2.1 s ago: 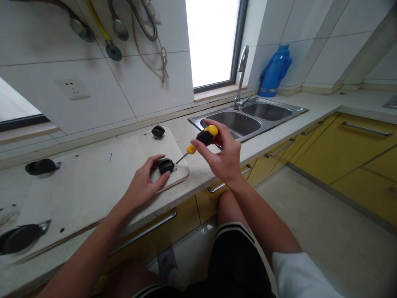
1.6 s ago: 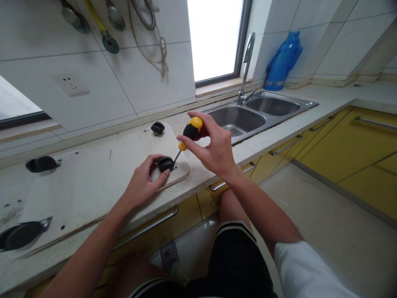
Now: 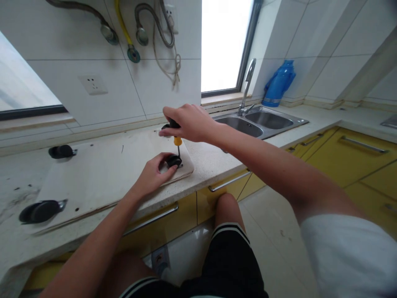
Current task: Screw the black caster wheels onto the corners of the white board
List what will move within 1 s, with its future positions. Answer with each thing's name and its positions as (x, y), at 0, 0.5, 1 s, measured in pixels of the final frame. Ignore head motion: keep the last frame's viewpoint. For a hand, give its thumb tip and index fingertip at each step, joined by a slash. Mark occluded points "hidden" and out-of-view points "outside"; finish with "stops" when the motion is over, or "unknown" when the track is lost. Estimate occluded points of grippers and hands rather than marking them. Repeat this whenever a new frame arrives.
right hand: (164, 128)/(169, 122) (170, 135)/(169, 125) (168, 136)/(176, 126)

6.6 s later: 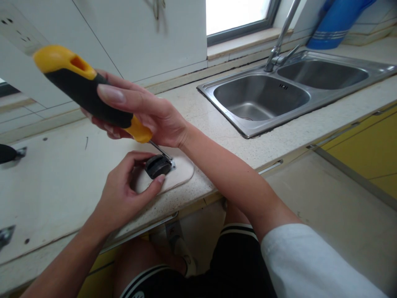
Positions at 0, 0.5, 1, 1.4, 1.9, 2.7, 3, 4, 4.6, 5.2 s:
yellow and black screwdriver: (102, 101) (159, 68) (193, 85) (203, 108) (199, 117) (201, 114) (223, 149) outside (267, 269) (213, 204)
black caster wheel: (158, 166) (159, 166) (159, 162) (164, 155) stops
small metal screw: hidden hidden hidden hidden hidden hidden outside outside (138, 236) (129, 195)
left hand: (163, 175)/(155, 158) (162, 174)/(156, 157) (161, 172)/(156, 151) (152, 168)/(152, 145) outside outside outside outside (143, 232)/(145, 210) (169, 149)/(174, 146)
right hand: (97, 83)/(79, 89) (163, 16)/(127, 31) (197, 53)/(190, 65) (196, 77)/(196, 91) (191, 94)/(190, 103) (196, 80)/(196, 97) (250, 120)/(235, 126) unknown

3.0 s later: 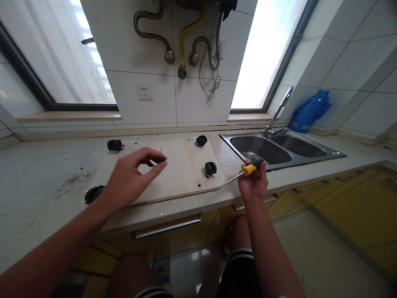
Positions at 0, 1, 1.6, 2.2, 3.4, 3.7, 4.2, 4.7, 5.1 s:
yellow and black screwdriver: (249, 169) (267, 218) (274, 209) (254, 181) (212, 158) (215, 160) (218, 161) (219, 157) (222, 160)
small metal screw: (166, 160) (198, 209) (217, 194) (213, 176) hidden hidden hidden hidden hidden
left hand: (164, 161)/(161, 159) (195, 208)/(200, 207) (216, 196)/(219, 185) (219, 164)/(217, 165) unknown
right hand: (264, 157)/(255, 160) (287, 226)/(292, 212) (278, 209)/(289, 206) (250, 181)/(264, 175) (209, 157)/(204, 146) (209, 160)/(208, 150) (211, 159)/(215, 151) (214, 164)/(214, 153) (216, 164)/(222, 151)

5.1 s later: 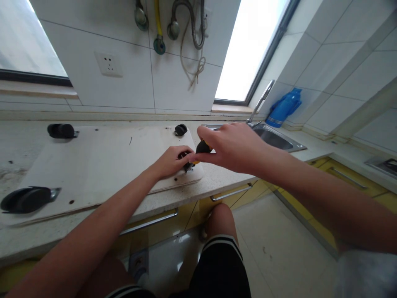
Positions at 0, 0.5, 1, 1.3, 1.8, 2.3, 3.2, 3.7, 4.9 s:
yellow and black screwdriver: (200, 151) (198, 151) (235, 119) (209, 133) (212, 134) (210, 134) (215, 134) (215, 183) (217, 200)
small metal screw: hidden hidden hidden hidden hidden hidden hidden (132, 165) (147, 198)
left hand: (196, 154)/(193, 159) (195, 158)/(192, 162) (199, 165)/(199, 157) (199, 165)/(198, 156) (177, 146)/(179, 141) (8, 152)/outside (6, 128)/(1, 131) (135, 169)/(125, 164) (148, 202)/(149, 194)
right hand: (193, 157)/(200, 141) (189, 155)/(195, 140) (243, 101)/(245, 116) (218, 124)/(218, 134) (220, 125)/(219, 137) (218, 127)/(218, 137) (224, 124)/(221, 137) (240, 178)/(224, 173) (238, 206)/(232, 193)

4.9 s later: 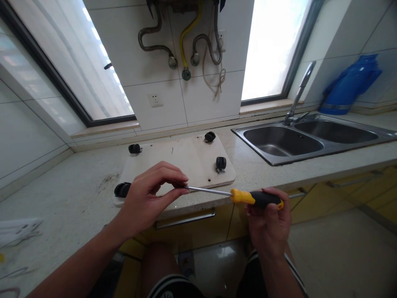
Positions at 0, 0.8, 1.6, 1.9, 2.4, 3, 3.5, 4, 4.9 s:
yellow and black screwdriver: (248, 197) (251, 199) (251, 200) (252, 199) (292, 179) (285, 129) (217, 137) (217, 139) (213, 142)
small metal screw: (187, 187) (187, 187) (188, 187) (190, 188) (228, 147) (221, 146) (214, 165) (214, 167) hidden
left hand: (187, 191)/(188, 183) (188, 191)/(189, 183) (187, 191)/(188, 185) (190, 192)/(190, 185) (220, 176)/(220, 164) (226, 172)/(220, 157) (226, 172)/(218, 153) (226, 171)/(219, 154) (226, 173)/(221, 159)
right hand: (270, 202)/(265, 192) (272, 207)/(269, 195) (272, 206)/(270, 195) (273, 204)/(270, 193) (314, 186)/(317, 182) (294, 123)/(309, 105) (214, 137)/(206, 122) (213, 138)/(208, 125) (206, 140)/(207, 136)

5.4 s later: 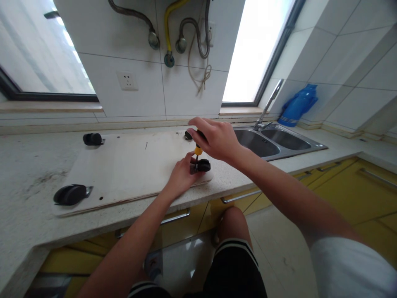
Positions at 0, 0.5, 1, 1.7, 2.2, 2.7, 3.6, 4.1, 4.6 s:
yellow and black screwdriver: (199, 144) (199, 142) (202, 141) (195, 144) (194, 138) (198, 138) (197, 142) (194, 142) hidden
right hand: (189, 130)/(189, 128) (193, 141)/(192, 131) (192, 134)/(195, 127) (185, 141)/(190, 129) (184, 139)/(184, 127) (192, 138)/(185, 125) (187, 141)/(186, 129) (178, 141)/(189, 135) unknown

